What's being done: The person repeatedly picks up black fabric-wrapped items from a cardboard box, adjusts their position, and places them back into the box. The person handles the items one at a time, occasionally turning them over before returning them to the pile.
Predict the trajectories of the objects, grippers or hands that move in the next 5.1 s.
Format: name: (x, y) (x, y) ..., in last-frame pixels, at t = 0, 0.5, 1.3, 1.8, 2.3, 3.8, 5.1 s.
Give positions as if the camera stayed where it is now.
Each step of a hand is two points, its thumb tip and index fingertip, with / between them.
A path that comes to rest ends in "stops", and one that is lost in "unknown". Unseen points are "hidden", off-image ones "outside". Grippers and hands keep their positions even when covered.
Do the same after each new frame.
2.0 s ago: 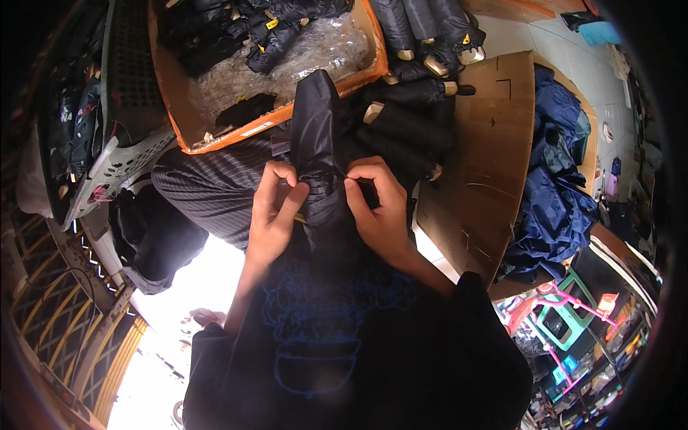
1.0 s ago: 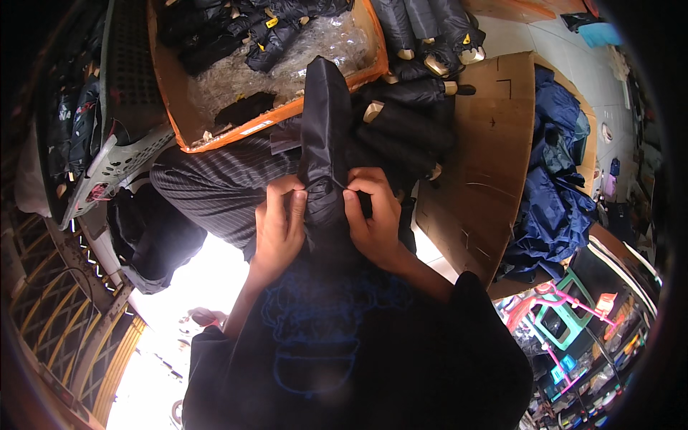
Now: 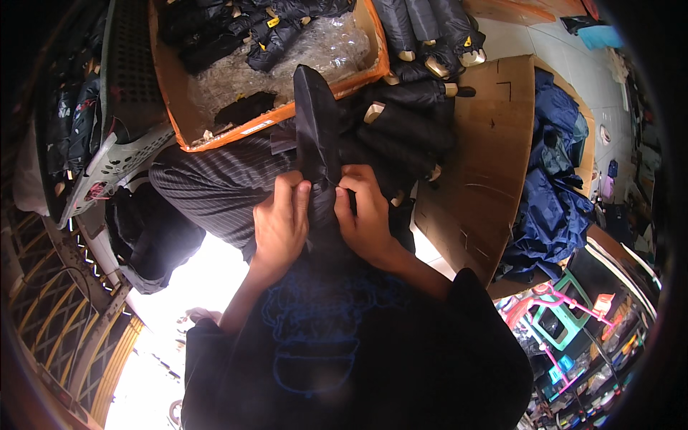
black fabric umbrella sleeve: (317, 127) (312, 128) (316, 129) (326, 136) (342, 128) (317, 146) (293, 132)
folded black umbrella with yellow tag: (324, 217) (314, 218) (330, 225) (327, 225) (331, 221) (331, 237) (319, 225)
left hand: (304, 184)/(297, 180) (272, 156)/(291, 154) (311, 188)/(317, 173) (280, 185)/(296, 162) (304, 198)/(303, 162) (310, 213)/(304, 217) (295, 196)/(298, 172)
right hand: (337, 191)/(340, 181) (334, 198)/(336, 189) (325, 193)/(331, 169) (321, 200)/(317, 173) (338, 191)/(326, 179) (336, 210)/(317, 183) (328, 197)/(334, 162)

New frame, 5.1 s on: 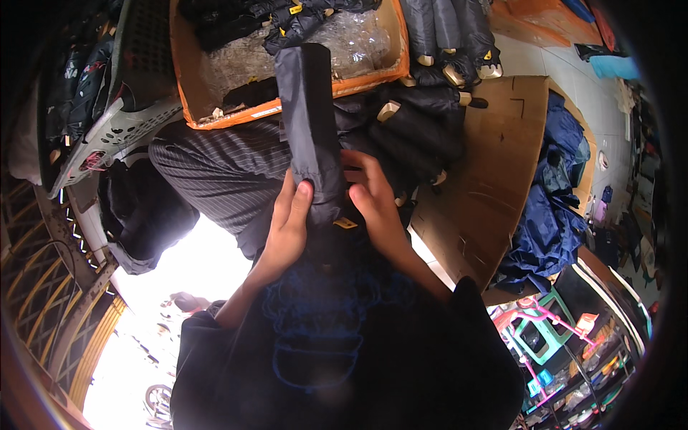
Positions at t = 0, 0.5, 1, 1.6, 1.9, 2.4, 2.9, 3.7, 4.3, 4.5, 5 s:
black fabric umbrella sleeve: (310, 120) (332, 119) (320, 125) (311, 122) (323, 126) (329, 129) (310, 125) (312, 134) (339, 141) (323, 150) (321, 147)
folded black umbrella with yellow tag: (326, 217) (330, 219) (329, 223) (326, 223) (325, 226) (323, 224) (324, 221) (329, 228) stops
left hand: (304, 185)/(308, 162) (311, 189)/(311, 181) (309, 196)/(309, 186) (309, 196)/(314, 192) (309, 197)/(311, 196) (288, 183)/(289, 146) (291, 158)/(338, 165) (331, 204)/(329, 168) (315, 210)/(310, 174) (310, 184)/(336, 162) (333, 203)/(345, 179)
right hand: (339, 189)/(345, 156) (323, 194)/(336, 155) (329, 203)/(339, 160) (340, 199)/(344, 187) (336, 205)/(342, 186) (334, 194)/(320, 170) (322, 206)/(327, 171) (334, 201)/(344, 167) (327, 202)/(323, 180) (322, 211)/(317, 186) (326, 222)/(324, 198)

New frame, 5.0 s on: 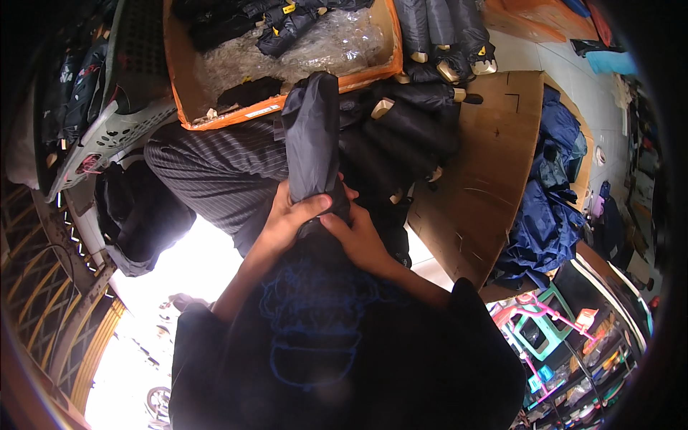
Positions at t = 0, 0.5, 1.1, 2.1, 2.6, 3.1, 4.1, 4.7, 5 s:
black fabric umbrella sleeve: (314, 145) (307, 158) (320, 155) (280, 96) (284, 111) (272, 73) (238, 58) (263, 71) (253, 59)
folded black umbrella with yellow tag: (320, 230) (326, 230) (333, 229) (321, 189) (340, 189) (333, 177) (305, 156) (315, 169) (303, 150)
left hand: (326, 201)/(339, 177) (334, 212)/(341, 191) (330, 218)/(325, 181) (320, 170)/(338, 100) (365, 208)/(365, 150) (320, 151)/(337, 73) (280, 129)/(317, 66) (325, 150)/(337, 99) (305, 125)/(324, 84)
right hand: (320, 220)/(318, 195) (332, 232)/(337, 192) (335, 209)/(328, 183) (317, 184)/(320, 159) (329, 190)/(339, 153) (317, 167)/(326, 122) (315, 146)/(305, 106) (315, 144)/(317, 116) (310, 127)/(308, 100)

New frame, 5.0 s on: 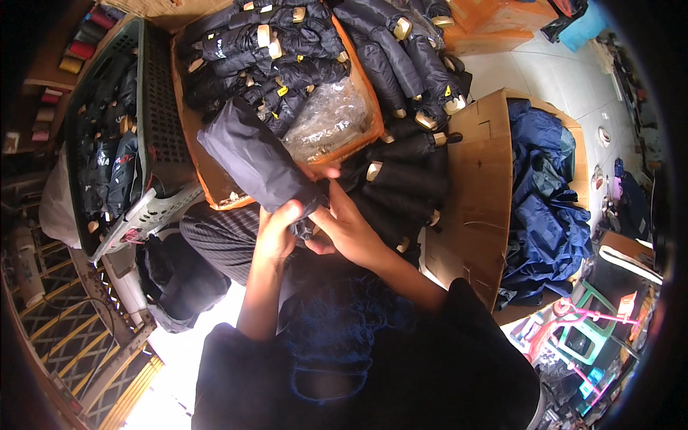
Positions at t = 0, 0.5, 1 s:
black fabric umbrella sleeve: (256, 157) (276, 172) (292, 174)
left hand: (297, 207)/(312, 167) (257, 155)/(286, 151) (283, 140)/(298, 151)
right hand: (308, 203)/(306, 179) (297, 231)/(328, 160) (302, 231)/(303, 185)

